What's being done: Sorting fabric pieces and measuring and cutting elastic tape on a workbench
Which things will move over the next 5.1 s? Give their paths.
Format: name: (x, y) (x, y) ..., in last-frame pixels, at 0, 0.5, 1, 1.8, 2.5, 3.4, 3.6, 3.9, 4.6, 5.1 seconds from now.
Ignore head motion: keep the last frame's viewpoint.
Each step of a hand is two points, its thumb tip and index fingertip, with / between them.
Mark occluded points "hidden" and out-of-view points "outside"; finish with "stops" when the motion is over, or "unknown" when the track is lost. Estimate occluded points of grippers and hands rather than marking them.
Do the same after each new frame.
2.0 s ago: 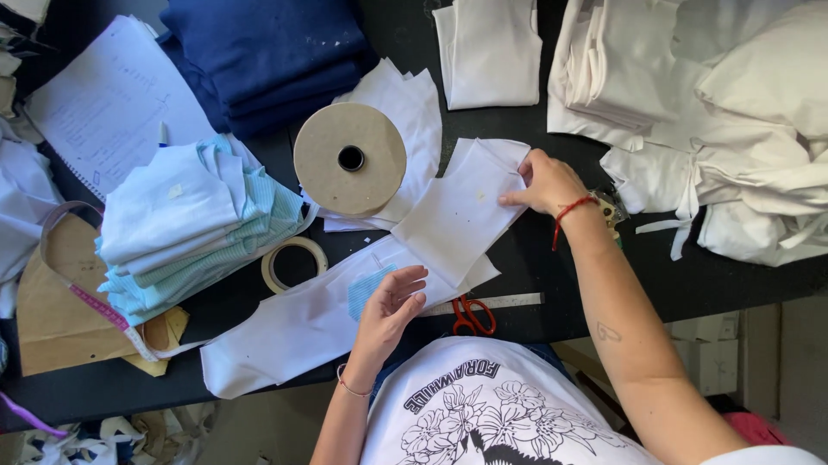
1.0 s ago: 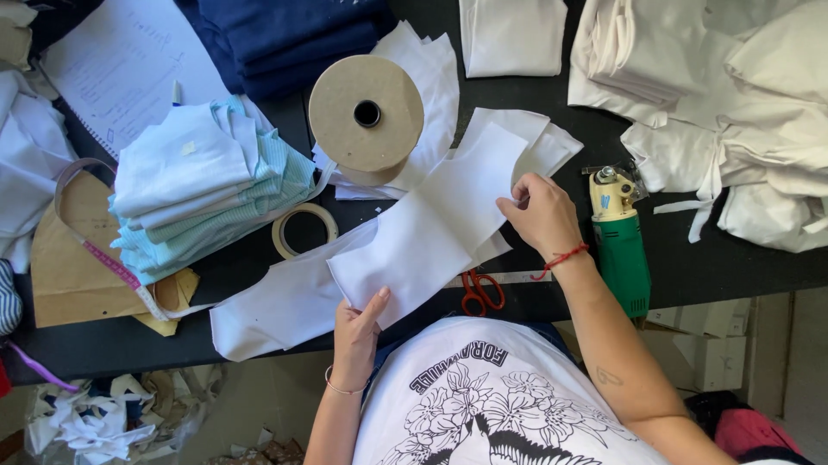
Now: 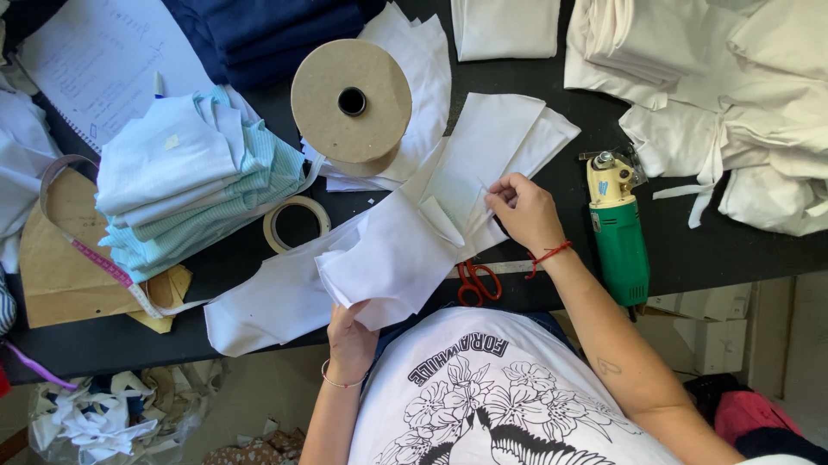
white cut fabric piece: (386, 256) (471, 167) (483, 152) hidden hidden hidden hidden hidden hidden hidden
folded white fabric piece: (506, 27) (506, 27) (506, 27) (467, 174) (460, 178) (454, 186) stops
stack of folded white fabric pieces: (634, 36) (634, 36) (634, 36) (634, 36) (634, 36) outside outside outside outside outside
left hand: (365, 294)/(369, 273) (442, 244)/(457, 229) (482, 211)/(477, 160) (455, 199)/(453, 191) (449, 203)/(441, 194) (386, 221)/(370, 196) (396, 224)/(385, 200) (392, 226)/(382, 202) (398, 228)/(392, 204) (408, 233)/(400, 207)
right hand: (490, 200)/(494, 191) (515, 166)/(527, 153) (517, 68)/(512, 22) (483, 183)/(482, 164) (608, 84)/(622, 47) (636, 55)/outside (634, 40)/outside outside outside (633, 65)/outside

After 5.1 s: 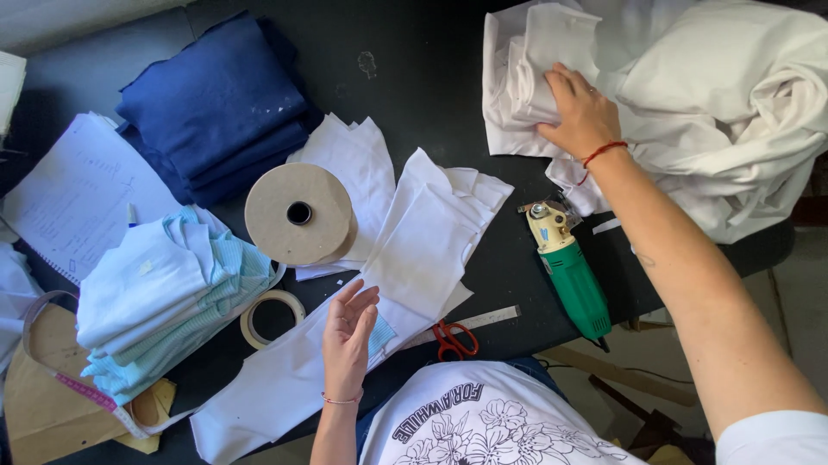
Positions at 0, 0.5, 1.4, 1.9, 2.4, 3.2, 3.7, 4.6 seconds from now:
stack of folded white fabric pieces: (550, 65) (471, 204) (435, 226) (435, 226) (435, 226) (435, 226) (424, 241) (409, 278)
long white fabric panel: (285, 381) (285, 381) (289, 378) (285, 383) (340, 355) (323, 399) outside outside
small light blue fabric patch: (382, 333) (382, 333) (353, 341) (366, 343) hidden hidden hidden hidden
left hand: (372, 308)/(364, 284) (385, 319)/(367, 295) (270, 422)/(221, 451) (255, 422)/(232, 432) (354, 406)/(317, 364) (318, 406)/(312, 360) outside outside
right hand: (544, 128)/(554, 75) (444, 264)/(465, 210) (372, 329)/(367, 316) (375, 352)/(365, 328) (422, 341)/(414, 321) (450, 329)/(444, 321) (417, 299)/(420, 263) (399, 304)/(417, 267)

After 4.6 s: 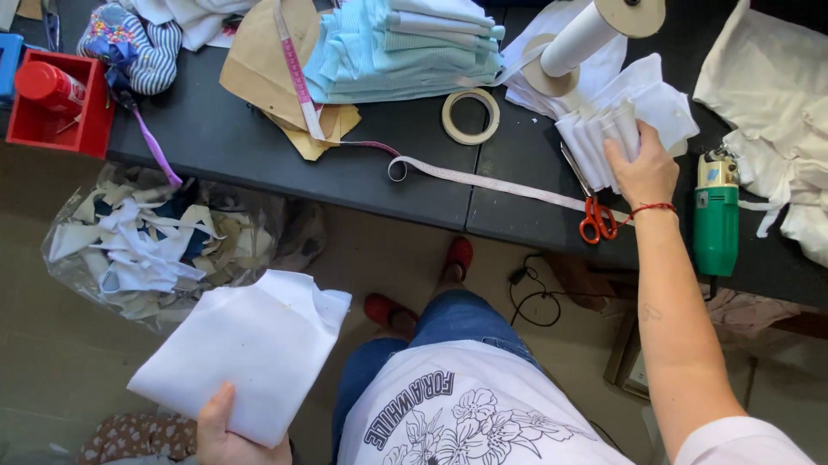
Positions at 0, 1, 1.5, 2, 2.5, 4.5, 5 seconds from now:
long white fabric panel: (246, 351) (247, 350) (238, 359) (206, 392) (63, 451) hidden hidden
left hand: (224, 378)/(204, 351) (226, 383)/(206, 349) (216, 392)/(196, 358) (180, 435)/(169, 398) outside/(69, 437) unknown
right hand: (607, 143)/(635, 123) (584, 159)/(636, 117) (584, 158)/(636, 121) (577, 161)/(629, 122) (154, 423)/(173, 402) unknown

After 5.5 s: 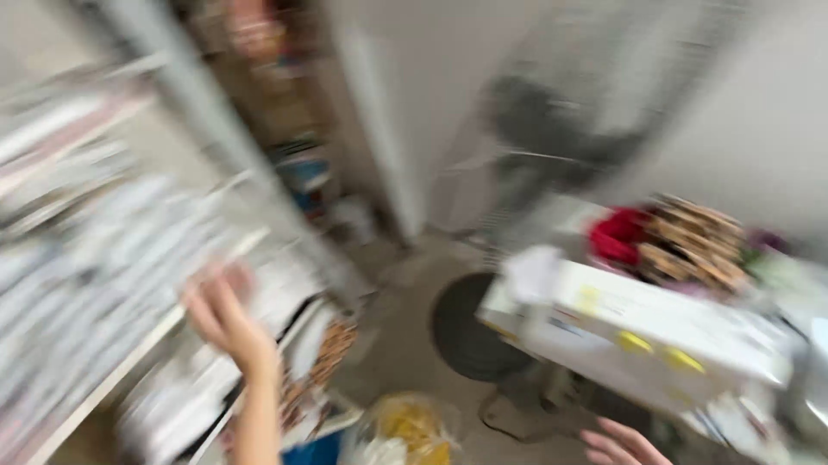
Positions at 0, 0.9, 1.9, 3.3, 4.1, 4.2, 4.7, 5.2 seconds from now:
left hand: (217, 281)/(209, 273) outside unknown

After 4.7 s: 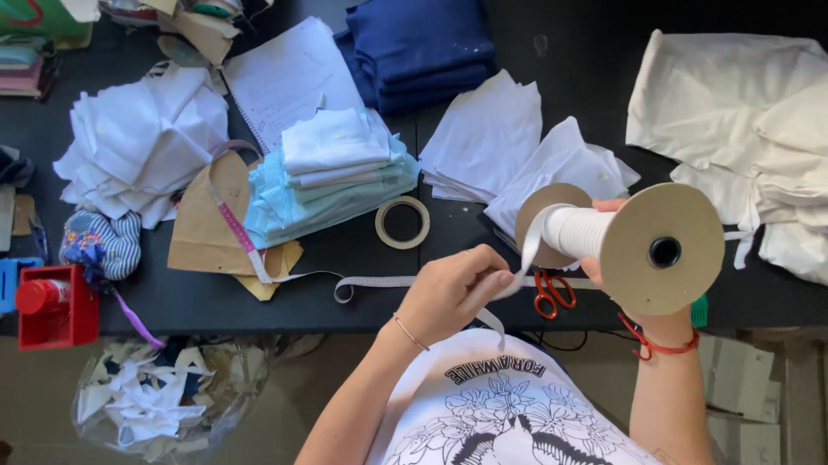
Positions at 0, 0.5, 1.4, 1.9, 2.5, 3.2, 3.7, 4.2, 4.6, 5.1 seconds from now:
cardboard spool of white elastic: (608, 239) (554, 245) (175, 281) (155, 296) stops
left hand: (508, 279)/(500, 276) (466, 341)/(461, 293) outside outside outside outside outside outside outside outside
right hand: (581, 268)/(593, 219) (581, 266)/(534, 222) (151, 319)/(161, 283) outside outside outside outside outside outside outside

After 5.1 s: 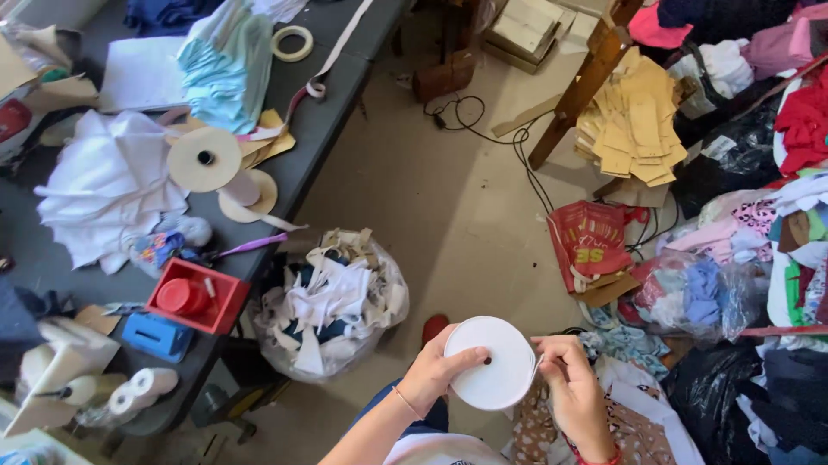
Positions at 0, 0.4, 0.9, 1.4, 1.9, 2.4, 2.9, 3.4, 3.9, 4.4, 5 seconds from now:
flat roll of white elastic tape: (489, 362) (486, 117) (365, 18) (307, 16) (294, 26) (291, 9) outside outside outside outside outside
left hand: (480, 349)/(479, 333) (468, 109)/(473, 120) (354, 20)/(352, 32) (301, 8)/(295, 36) (288, 21)/(284, 48) (297, 14)/(297, 37) outside outside outside outside outside
right hand: (551, 363)/(545, 366) (747, 289)/(729, 277) outside outside outside outside outside outside outside outside outside

